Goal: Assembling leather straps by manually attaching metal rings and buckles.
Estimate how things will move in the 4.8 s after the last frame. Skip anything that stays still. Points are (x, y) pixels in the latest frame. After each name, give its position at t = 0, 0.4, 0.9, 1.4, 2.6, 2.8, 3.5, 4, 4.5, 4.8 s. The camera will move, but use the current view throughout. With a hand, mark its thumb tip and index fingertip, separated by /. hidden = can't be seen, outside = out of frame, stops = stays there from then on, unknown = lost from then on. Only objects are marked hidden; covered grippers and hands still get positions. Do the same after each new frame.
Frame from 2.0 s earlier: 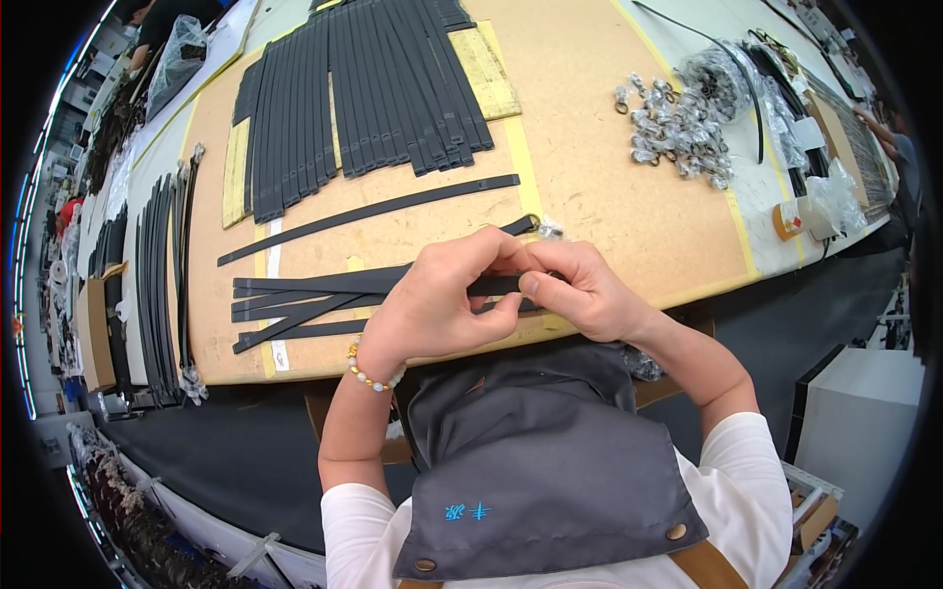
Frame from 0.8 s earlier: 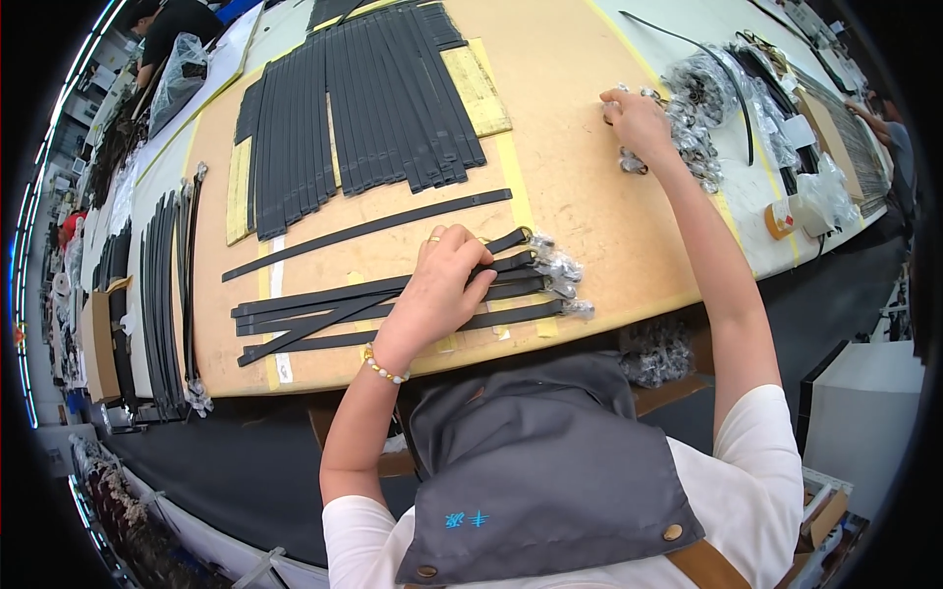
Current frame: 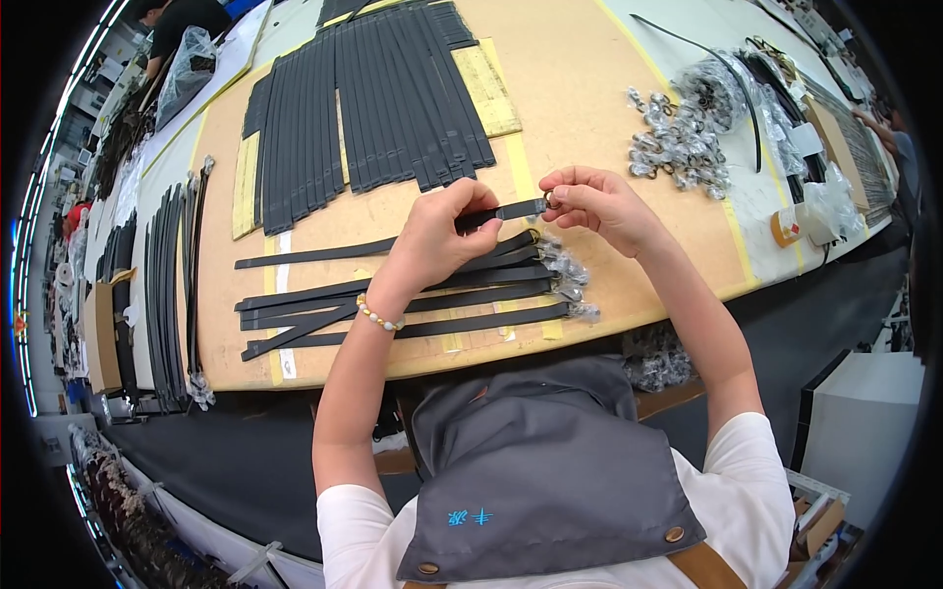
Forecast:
black leather strap: (380, 246) (388, 256) (390, 274) (392, 277) (381, 298) (380, 299) (378, 299) (379, 299) (378, 290) (374, 293)
metal ring clasp: (548, 202) (546, 221) (529, 237) (535, 250) (531, 275) (530, 275) (542, 264) hidden hidden hidden
left hand: (494, 225)/(489, 210) (508, 235)/(510, 218) (509, 253)/(506, 231) (515, 267)/(515, 249) (518, 285)/(510, 264) (517, 285)/(509, 265) (520, 287)/(513, 266) (516, 294)/(509, 277) (518, 297)/(506, 280) (505, 304)/(489, 284)
right hand: (556, 190)/(543, 187) (554, 211)/(535, 205) (565, 225)/(539, 211) (555, 245)/(534, 230) (529, 270)/(533, 277) (529, 271)/(534, 278) (522, 273)/(525, 277) (524, 277)/(528, 288) (518, 281)/(538, 301) (519, 280)/(532, 303)

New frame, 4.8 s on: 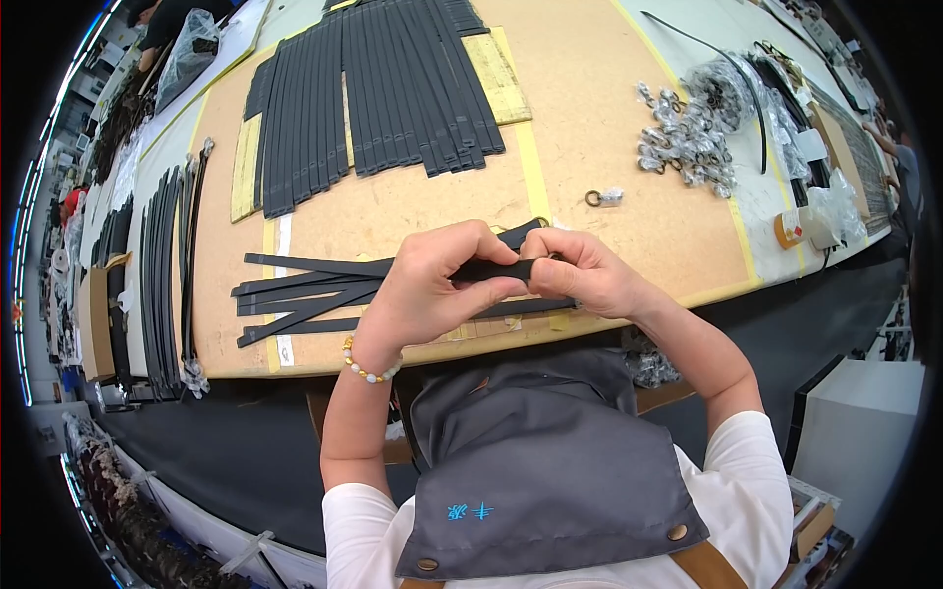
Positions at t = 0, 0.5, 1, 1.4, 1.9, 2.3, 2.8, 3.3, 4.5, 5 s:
bundle of black leather straps: (368, 293) (368, 293) (368, 293) (343, 283) (375, 356) (297, 428) (65, 329) (335, 262) (411, 247) (372, 239)
left hand: (516, 286)/(501, 265) (450, 263)/(435, 242) (363, 264)/(361, 251) (274, 317)/(263, 305) (290, 387)/(289, 361) (241, 424)/(270, 410) (268, 344)/(138, 312) (327, 264)/(322, 235) (474, 261)/(458, 209) (468, 248)/(457, 192)
right hand: (533, 262)/(544, 287) (538, 240)/(541, 257) (513, 223)/(519, 199) (326, 292)/(314, 247) (352, 412)/(311, 394) (331, 430)/(344, 402) unknown

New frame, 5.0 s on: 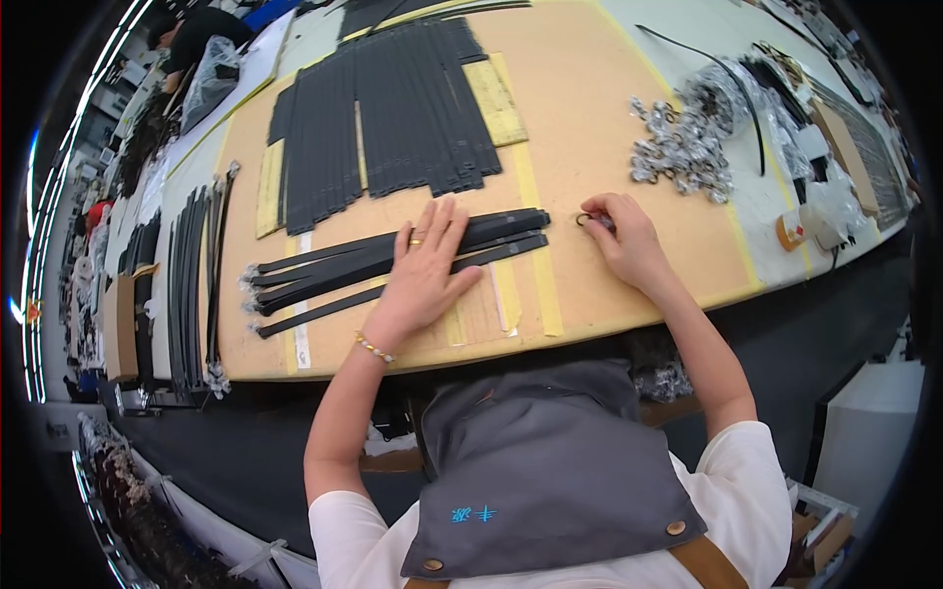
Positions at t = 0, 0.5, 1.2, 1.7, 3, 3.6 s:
bundle of black leather straps: (386, 258) (413, 235) stops
black leather strap: (376, 294) (376, 294) (364, 295) (386, 291) (416, 290) (414, 289)
metal ring clasp: (592, 219) (568, 208) hidden hidden (528, 241) (524, 245)
left hand: (475, 267)/(465, 216) (529, 260)/(517, 247) (525, 215)/(518, 205) (522, 223)/(517, 210) (525, 262)/(517, 241) (520, 265)/(512, 250)
right hand: (594, 221)/(592, 206) (572, 198)/(571, 192) (569, 177)/(561, 173) (566, 199)/(556, 188) (528, 250)/(532, 259) (524, 251)/(535, 260)

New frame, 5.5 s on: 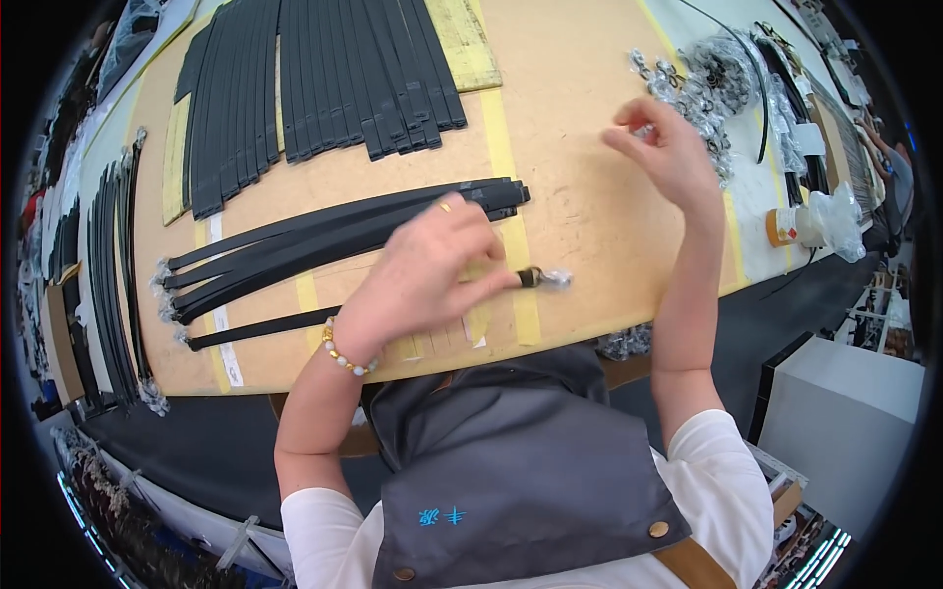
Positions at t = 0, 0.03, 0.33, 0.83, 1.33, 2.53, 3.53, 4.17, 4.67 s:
black leather strap: hidden hidden (351, 243) (345, 252) (347, 254) (339, 255) (347, 258) (346, 276) (344, 278)
metal ring clasp: (648, 134) (648, 134) (583, 156) (571, 181) (548, 199) (523, 192) (511, 235) (515, 233) (524, 225)
left hand: (500, 280)/(480, 267) (492, 256)/(474, 245) (463, 220)/(453, 200) (470, 213)/(471, 184) (481, 227)/(481, 202) (469, 220)/(462, 194) (484, 251)/(481, 231) (489, 252)/(479, 228) (479, 251)/(472, 232)
right hand: (592, 150)/(601, 145) (615, 142)/(626, 139) (571, 168)/(572, 151) (603, 186)/(601, 162) (561, 200)/(563, 183) (532, 202)/(528, 177) (525, 225)/(503, 224) (494, 241)/(496, 244) (491, 239)/(500, 247)

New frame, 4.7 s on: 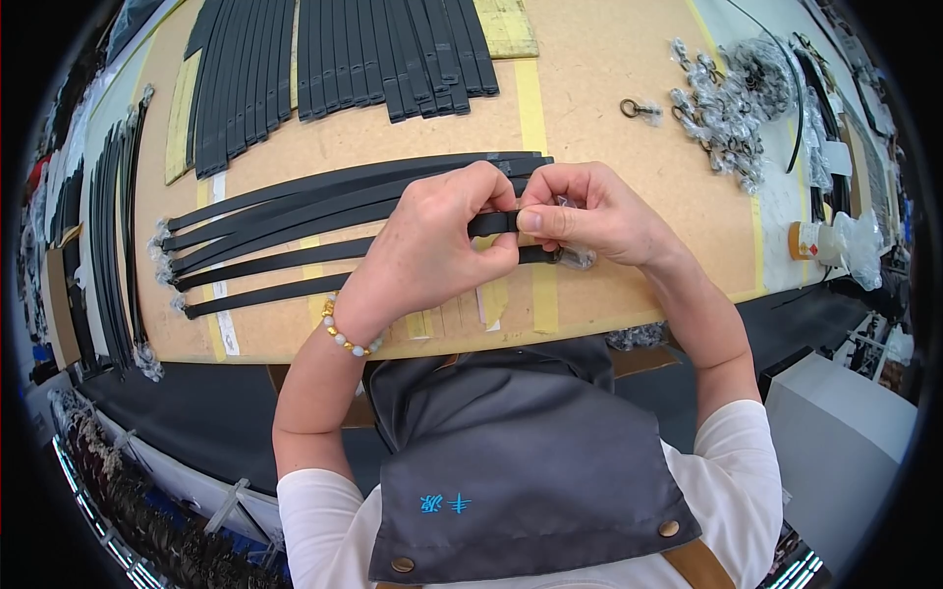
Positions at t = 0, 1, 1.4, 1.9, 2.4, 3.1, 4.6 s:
black leather strap: (354, 247) (353, 243) (353, 240) (356, 250) (308, 282) stops
black leather strap: hidden hidden hidden hidden hidden (350, 216) (353, 237)
metal ring clasp: (554, 206) (555, 209) (561, 224) (568, 244) (575, 264) stops
metal ring clasp: (639, 110) (639, 110) (639, 110) (639, 110) (639, 110) (559, 150) (538, 226)
left hand: (504, 229)/(499, 208) (506, 238)/(503, 214) (509, 241)/(508, 219) (520, 242)/(517, 212) (504, 226)/(506, 203) (493, 191)/(476, 171) (511, 235)/(517, 216)
right hand: (520, 218)/(527, 227) (527, 220)/(531, 228) (535, 229)/(524, 237) (520, 224)/(545, 241) (630, 104)/(632, 88) (570, 160)/(563, 145) (528, 238)/(515, 222)

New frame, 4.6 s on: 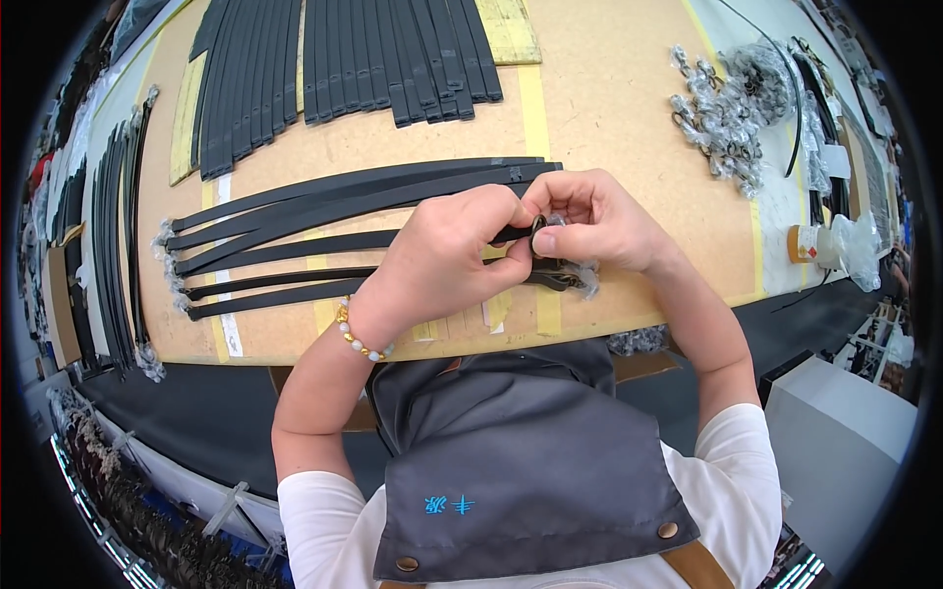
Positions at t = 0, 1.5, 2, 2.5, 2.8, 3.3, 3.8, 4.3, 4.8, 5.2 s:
black leather strap: (361, 240) (361, 249) (340, 250) (318, 240) (309, 253) (308, 266) (309, 251) (319, 248) stops
metal ring clasp: (542, 231) (545, 217) hidden hidden hidden hidden hidden (564, 232) stops
metal ring clasp: hidden hidden hidden hidden hidden hidden hidden (652, 129) (593, 157) (564, 141)
left hand: (516, 240)/(521, 221) (511, 236)/(506, 212) (514, 250)/(509, 225) (511, 233)/(505, 211) (511, 248)/(501, 226) (536, 254)/(523, 245) (522, 225)/(507, 234) (493, 183)/(485, 164) (508, 186)/(494, 170) (499, 168)/(502, 136)
right hand: (533, 242)/(520, 227) (521, 224)/(525, 229) (521, 236)/(521, 243) (506, 223)/(520, 237) (509, 241)/(518, 257) (536, 247)/(539, 240) (520, 213)/(518, 216) (662, 141)/(663, 129) (605, 151)/(594, 157) (583, 135)/(575, 136)

